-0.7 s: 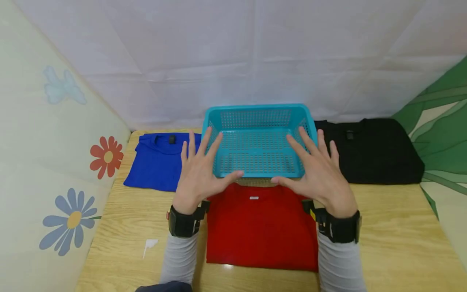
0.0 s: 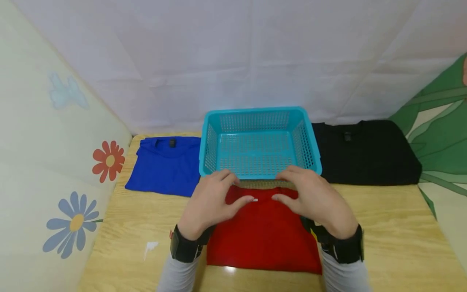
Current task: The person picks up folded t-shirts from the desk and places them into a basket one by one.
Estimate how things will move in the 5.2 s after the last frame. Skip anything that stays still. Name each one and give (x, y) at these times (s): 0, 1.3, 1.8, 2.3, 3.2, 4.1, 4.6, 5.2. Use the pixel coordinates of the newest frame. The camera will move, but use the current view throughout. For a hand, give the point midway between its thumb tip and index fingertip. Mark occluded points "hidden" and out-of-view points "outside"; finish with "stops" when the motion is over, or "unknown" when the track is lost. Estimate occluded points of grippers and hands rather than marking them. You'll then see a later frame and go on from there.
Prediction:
red folded t-shirt: (263, 229) (262, 225) (263, 226) (262, 226) (263, 232) (266, 222) (266, 201) (263, 178)
left hand: (255, 192) (231, 199) (230, 203) (233, 201) (236, 218) (225, 200) (226, 182) (226, 163)
right hand: (283, 189) (301, 202) (309, 202) (308, 207) (306, 217) (318, 202) (318, 183) (314, 162)

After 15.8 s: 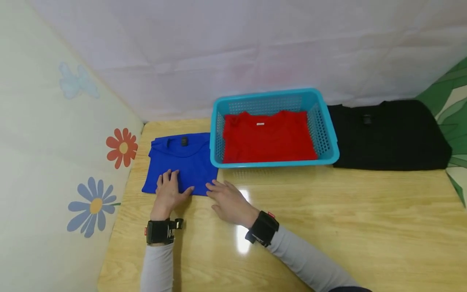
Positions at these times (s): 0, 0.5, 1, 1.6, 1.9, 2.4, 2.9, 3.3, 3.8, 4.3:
blue folded t-shirt: (182, 163) (182, 169) (182, 173) (182, 176) (183, 179) (183, 182) (184, 186) (184, 194) (186, 196) (191, 201)
right hand: (219, 200) (223, 204) (223, 209) (224, 211) (224, 213) (224, 218) (224, 213) (216, 201) (217, 209) (221, 217)

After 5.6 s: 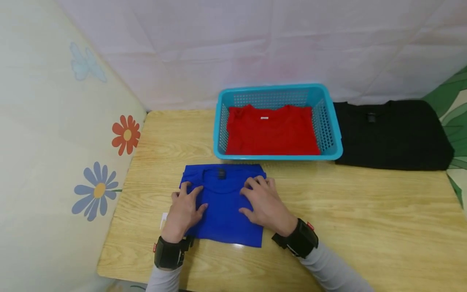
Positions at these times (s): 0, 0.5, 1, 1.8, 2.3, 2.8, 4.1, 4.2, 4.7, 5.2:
blue folded t-shirt: (223, 204) (237, 201) (246, 203) (266, 203) (267, 203) (266, 207) (271, 213) (271, 212) (272, 195) (274, 174)
left hand: (213, 195) (228, 196) (236, 196) (241, 189) (239, 182) (239, 184) (239, 187) (238, 187) (236, 173) (239, 152)
right hand: (249, 203) (255, 196) (266, 197) (292, 190) (321, 180) (308, 189) (319, 194) (321, 194) (324, 175) (324, 157)

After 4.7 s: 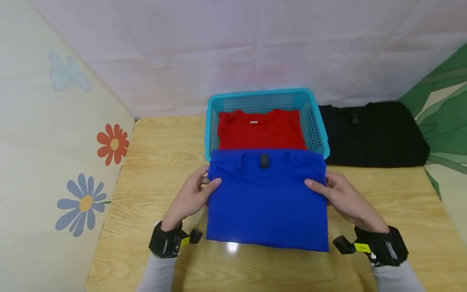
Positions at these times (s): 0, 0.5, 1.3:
blue folded t-shirt: (267, 198) (268, 177) (268, 145)
left hand: (230, 177) (232, 157) (235, 129)
right hand: (315, 175) (314, 158) (309, 128)

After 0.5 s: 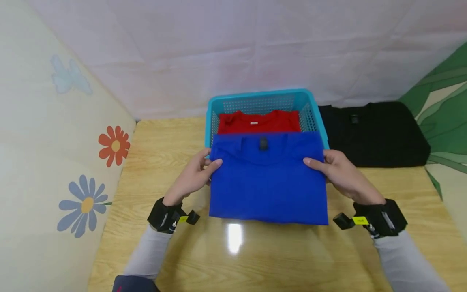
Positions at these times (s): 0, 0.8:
blue folded t-shirt: (268, 177) (267, 146)
left hand: (232, 157) (234, 130)
right hand: (314, 158) (309, 128)

